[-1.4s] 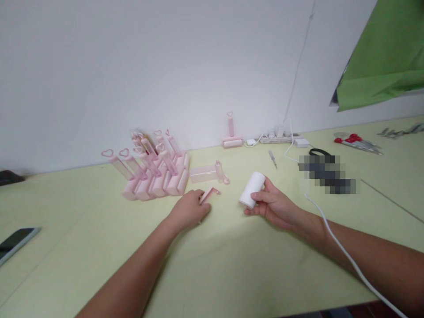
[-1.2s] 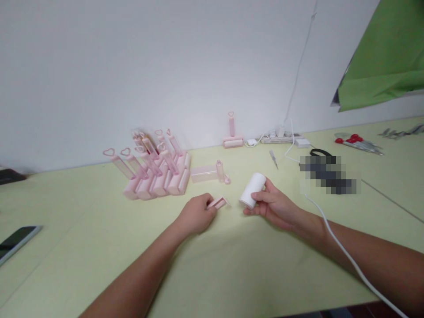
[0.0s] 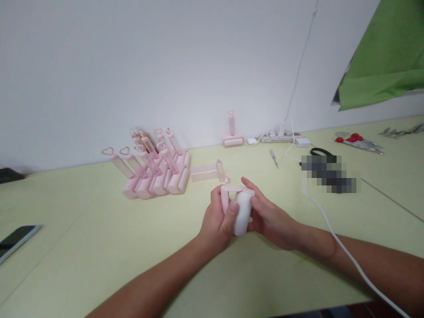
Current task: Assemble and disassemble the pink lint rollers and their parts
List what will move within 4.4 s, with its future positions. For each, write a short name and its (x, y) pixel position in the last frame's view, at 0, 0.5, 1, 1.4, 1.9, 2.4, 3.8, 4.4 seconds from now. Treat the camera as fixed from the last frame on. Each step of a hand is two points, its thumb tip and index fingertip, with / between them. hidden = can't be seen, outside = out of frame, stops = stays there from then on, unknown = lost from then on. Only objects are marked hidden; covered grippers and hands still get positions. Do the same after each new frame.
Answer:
white adhesive roll: (242, 214) (249, 222) (252, 229) (251, 235) (254, 245) (255, 247) stops
pink roller frame: (226, 203) (237, 211) (241, 218) (241, 230) (240, 248) (241, 249) (243, 254) (242, 253)
left hand: (236, 203)/(231, 191) (246, 219)/(236, 191) (245, 223)/(251, 203) (249, 221)/(250, 206) (251, 225)/(248, 215) (250, 226)/(246, 219) (257, 240)/(249, 222) (259, 241)/(248, 220)
right hand: (249, 199)/(241, 182) (250, 201)/(237, 202) (246, 207)/(245, 217) (245, 209)/(236, 216) (245, 204)/(232, 232) (243, 207)/(234, 229) (242, 211)/(231, 240) (244, 210)/(228, 237)

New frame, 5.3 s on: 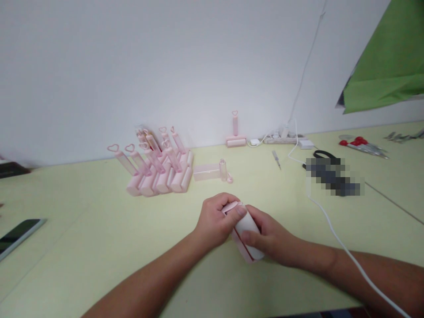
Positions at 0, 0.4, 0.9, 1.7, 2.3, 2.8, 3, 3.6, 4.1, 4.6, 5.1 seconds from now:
white adhesive roll: (250, 231) (250, 218) (259, 197) (261, 188) (265, 187) stops
pink roller frame: (240, 240) (242, 229) (251, 202) (260, 199) (264, 198) (259, 195) (256, 193) stops
pink heart-shaped end cap: (229, 178) (229, 178) (229, 178) (229, 178) (245, 182) (259, 185) (265, 184) (256, 190) (256, 199) (257, 202) (255, 207)
clear pink roller handle: (223, 170) (223, 170) (223, 170) (223, 170) (223, 170) (223, 170) (223, 170) (225, 172) (230, 187) (231, 201) (232, 215)
left hand: (246, 209)/(241, 209) (242, 204)/(237, 199) (238, 206)/(234, 194) (225, 189)/(226, 184) (232, 181)/(234, 182) (257, 181)/(257, 185) (248, 178)/(243, 174) (224, 164)/(221, 170) (224, 184)/(220, 190) (223, 202)/(217, 203) (235, 225)/(231, 226)
right hand: (240, 232)/(232, 221) (242, 228)/(237, 211) (251, 195)/(247, 197) (258, 194)/(256, 185) (261, 192)/(262, 184) (259, 192)/(256, 182) (262, 188)/(261, 182) (256, 197)/(251, 185) (253, 206)/(252, 198) (252, 210)/(250, 202) (251, 213)/(246, 209)

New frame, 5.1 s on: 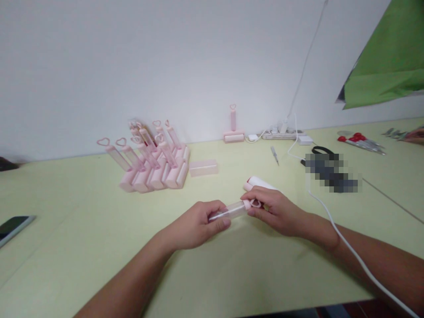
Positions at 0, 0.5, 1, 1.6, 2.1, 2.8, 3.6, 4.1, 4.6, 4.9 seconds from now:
pink roller frame: (248, 187) (248, 187) (248, 187) (248, 187) (248, 187) (248, 187) (248, 187) (248, 187) (248, 187) (256, 193)
pink heart-shaped end cap: (252, 204) (254, 207) (255, 212) (253, 216) (247, 220) (234, 234) (213, 254) hidden hidden hidden
clear pink roller handle: (227, 212) (229, 215) (230, 218) (231, 222) (229, 224) (232, 211) (234, 220) (241, 217) (242, 217) (232, 208)
left hand: (230, 222)/(226, 223) (233, 227)/(224, 229) (235, 230)/(224, 232) (234, 234)/(222, 235) (231, 234)/(222, 234) (234, 218)/(234, 205) (236, 213)/(245, 221) (242, 219)/(246, 233) (243, 218)/(245, 232) (240, 213)/(234, 212)
right hand: (247, 210)/(242, 205) (249, 217)/(245, 206) (249, 217)/(262, 223) (247, 223)/(260, 230) (244, 229)/(256, 232) (242, 233)/(250, 233) (247, 217)/(246, 210) (246, 217)/(253, 219) (248, 215)/(255, 218) (258, 186)/(258, 179)

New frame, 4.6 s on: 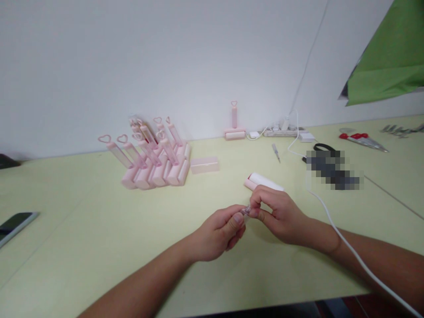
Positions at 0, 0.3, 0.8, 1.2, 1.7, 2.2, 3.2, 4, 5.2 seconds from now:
white adhesive roll: (266, 182) (262, 179) (256, 191) (263, 187) (259, 195) (256, 197) (255, 195) (239, 179) (230, 196)
pink roller frame: (250, 185) (258, 190) (249, 199) (257, 193) (252, 202) (250, 204) (249, 203) (245, 189) (238, 204)
clear pink roller handle: (244, 213) (234, 204) (237, 206) (239, 208) (241, 210) (237, 210) (238, 208) (264, 218) (263, 224)
translucent pink roller cover: (205, 164) (205, 164) (205, 164) (205, 164) (205, 164) (205, 164) (205, 164) (205, 164) (216, 187)
left hand: (245, 215)/(247, 228) (241, 209)/(235, 208) (239, 208)/(239, 213) (238, 207)/(242, 217) (241, 211)/(240, 226) (242, 214)/(242, 225) (242, 211)/(238, 222) (258, 224)/(263, 219) (218, 182)/(223, 181)
right hand: (249, 212)/(257, 214) (260, 183)/(260, 176) (253, 184)/(254, 192) (259, 182)/(252, 188) (254, 199)/(245, 189) (249, 203)/(243, 189) (252, 194)/(245, 180) (246, 196)/(243, 203) (244, 211)/(249, 225)

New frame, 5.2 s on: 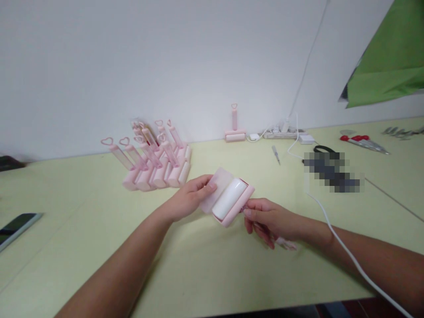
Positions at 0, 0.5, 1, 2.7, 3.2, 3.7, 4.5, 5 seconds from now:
white adhesive roll: (229, 198) (229, 202) (230, 204) (202, 156) (195, 152) hidden hidden hidden
pink roller frame: (238, 206) (238, 208) (237, 212) (202, 148) (195, 146) hidden hidden (193, 147)
pink heart-shaped end cap: (286, 244) (286, 243) (287, 245) (199, 119) (187, 119) stops
clear pink roller handle: (262, 226) (262, 227) (262, 229) (200, 133) (190, 130) stops
translucent pink roller cover: (215, 189) (218, 194) (225, 202) (203, 161) (196, 156) hidden hidden hidden
pink lint roller with heart handle: (235, 131) (235, 131) (235, 131) (235, 131) (235, 131) (235, 131) (237, 128) (249, 175)
translucent pink roller cover: (235, 138) (235, 138) (235, 138) (235, 138) (235, 138) (235, 138) (238, 135) (263, 181)
left hand: (218, 184)/(222, 183) (219, 192)/(222, 184) (228, 201)/(230, 193) (201, 143)/(199, 137) (197, 142)/(189, 136) (229, 108)/(229, 100) (237, 113)/(239, 113) (211, 153)/(212, 153)
right hand: (243, 213)/(248, 227) (241, 216)/(247, 228) (241, 219)/(246, 231) (244, 200)/(233, 207) (242, 201)/(233, 205) (239, 203)/(232, 205) (239, 208)/(231, 204) (257, 175)/(252, 172)

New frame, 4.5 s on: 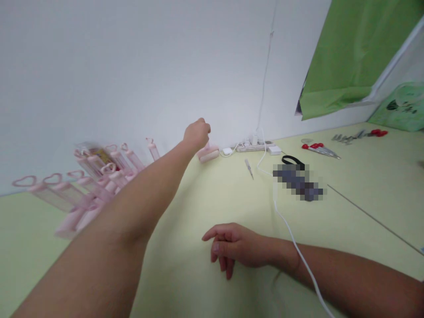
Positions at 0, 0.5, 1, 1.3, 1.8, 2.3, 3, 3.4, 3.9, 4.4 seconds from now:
pink lint roller with heart handle: (207, 148) (220, 203) (210, 238) (209, 248) (197, 243) (196, 238) (201, 243) (200, 241) (201, 244) (211, 254)
translucent pink roller cover: (209, 155) (235, 211) (225, 239) (224, 244) (233, 209) (222, 205) (237, 192) (229, 212) (214, 190) (203, 189)
left hand: (206, 134)/(209, 133) (172, 187)/(175, 185) (210, 263)/(206, 237) (213, 266)/(201, 247) (198, 257)/(187, 245) (197, 250)/(186, 243) (200, 256)/(190, 247) (200, 254)/(190, 247) (201, 255)/(191, 249) (210, 270)/(199, 259)
right hand: (209, 251)/(203, 243) (228, 204)/(225, 197) (216, 230)/(213, 227) (217, 232)/(212, 226) (231, 208)/(237, 190) (231, 213)/(234, 198) (233, 199)/(239, 179) (233, 215)/(225, 202) (239, 207)/(228, 196) (211, 254)/(208, 232)

